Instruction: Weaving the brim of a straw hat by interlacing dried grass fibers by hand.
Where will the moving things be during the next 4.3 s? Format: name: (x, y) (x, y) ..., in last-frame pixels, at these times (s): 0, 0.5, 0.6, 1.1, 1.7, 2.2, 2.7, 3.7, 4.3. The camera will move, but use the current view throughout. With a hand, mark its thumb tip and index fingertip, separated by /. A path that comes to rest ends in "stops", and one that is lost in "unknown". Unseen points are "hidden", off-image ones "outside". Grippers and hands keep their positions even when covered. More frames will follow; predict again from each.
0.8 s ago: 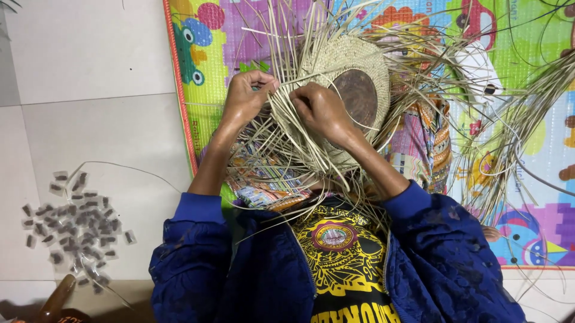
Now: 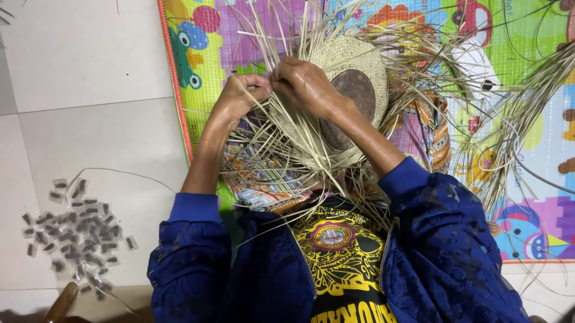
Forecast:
left hand: (271, 94)/(272, 87) (271, 95)/(270, 87) (269, 93)/(270, 84) (274, 91)/(272, 86) (274, 92)/(272, 87) (273, 88)/(272, 89) (274, 86)/(269, 91) stops
right hand: (278, 83)/(280, 86) (281, 88)/(278, 90) (282, 92)/(276, 94) (277, 74)/(278, 73) (276, 79)/(277, 77) (284, 92)/(284, 95) (285, 70)/(295, 68) (324, 144)/(330, 155) (343, 156)/(352, 161)

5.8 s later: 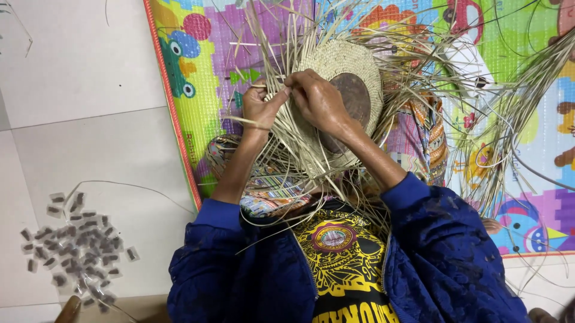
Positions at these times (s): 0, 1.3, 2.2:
left hand: (289, 90)/(281, 83) (287, 89)/(278, 78) (237, 82)/(237, 84)
right hand: (295, 93)/(290, 84) (288, 75)/(285, 68) (338, 114)/(342, 111)

